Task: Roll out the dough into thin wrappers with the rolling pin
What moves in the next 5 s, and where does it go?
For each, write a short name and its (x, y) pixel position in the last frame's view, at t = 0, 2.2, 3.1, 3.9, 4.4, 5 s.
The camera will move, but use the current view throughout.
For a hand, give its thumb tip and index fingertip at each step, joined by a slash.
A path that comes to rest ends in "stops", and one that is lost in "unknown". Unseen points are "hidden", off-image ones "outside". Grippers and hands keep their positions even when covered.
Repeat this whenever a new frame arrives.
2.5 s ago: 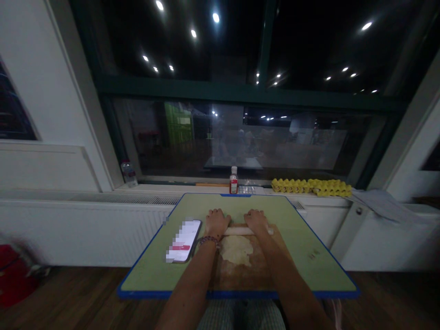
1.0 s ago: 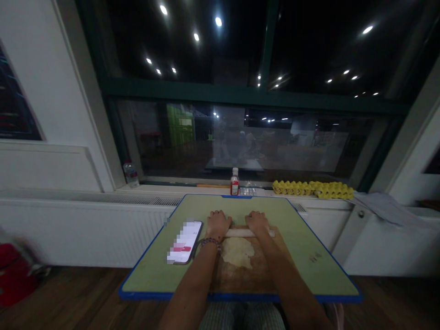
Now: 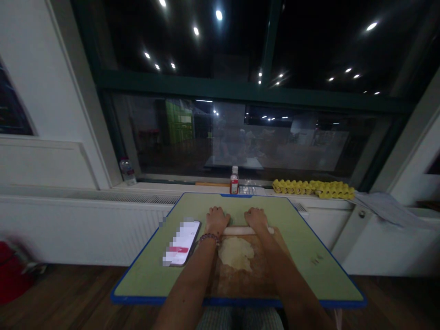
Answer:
wooden rolling pin: (240, 231) (240, 240) (241, 249) (242, 251) (241, 243) (241, 239)
left hand: (227, 215)/(222, 213) (232, 233)/(231, 230) (239, 245)/(237, 230) (236, 238)/(237, 226) (235, 226)/(233, 217) (234, 222)/(230, 215)

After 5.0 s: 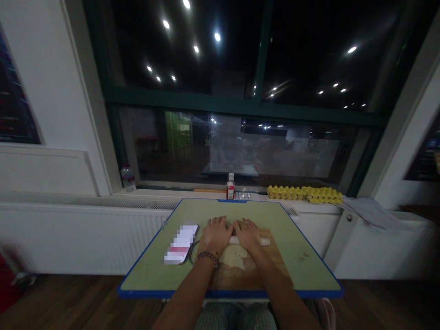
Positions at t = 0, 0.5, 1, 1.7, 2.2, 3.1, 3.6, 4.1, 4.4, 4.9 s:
right hand: (236, 226)/(237, 223) (239, 221)/(238, 218) (241, 218)/(239, 214) (237, 225)/(237, 222) (233, 229)/(236, 222) (238, 214)/(242, 217) (240, 211)/(241, 214) (240, 210)/(241, 214) (240, 211)/(241, 216) (239, 223)/(240, 224)

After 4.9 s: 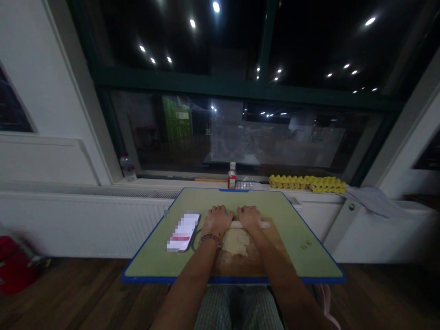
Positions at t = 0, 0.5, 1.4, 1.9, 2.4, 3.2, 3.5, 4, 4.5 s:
wooden rolling pin: (238, 225) (237, 227) (237, 226) (232, 228) (232, 228) (234, 232) (234, 227) stops
right hand: (241, 212)/(241, 212) (239, 217)/(240, 217) (242, 214)/(241, 218) (243, 214)/(244, 219) (240, 220)/(240, 216) (241, 225)/(240, 220) (237, 220)/(238, 215) (241, 208)/(243, 210) (240, 212)/(241, 212)

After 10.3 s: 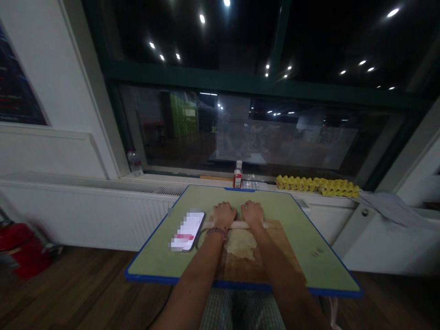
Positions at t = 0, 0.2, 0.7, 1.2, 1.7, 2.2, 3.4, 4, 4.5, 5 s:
wooden rolling pin: (237, 225) (237, 225) (237, 224) (237, 225) (236, 227) (236, 226) (237, 223) (237, 225) (237, 228) (238, 236)
left hand: (234, 209)/(230, 209) (234, 209)/(230, 209) (233, 207)/(230, 208) (233, 210)/(230, 210) (236, 213)/(228, 211) (236, 212)/(229, 211) (233, 206)/(230, 206) (235, 210)/(228, 206) (236, 215)/(232, 208) (238, 229)/(240, 222)
right hand: (244, 206)/(246, 206) (244, 206)/(246, 206) (244, 204)/(245, 206) (244, 208)/(245, 209) (243, 211)/(246, 212) (243, 210)/(246, 212) (244, 204)/(245, 205) (242, 211)/(246, 209) (241, 215)/(243, 215) (246, 231)/(241, 221)

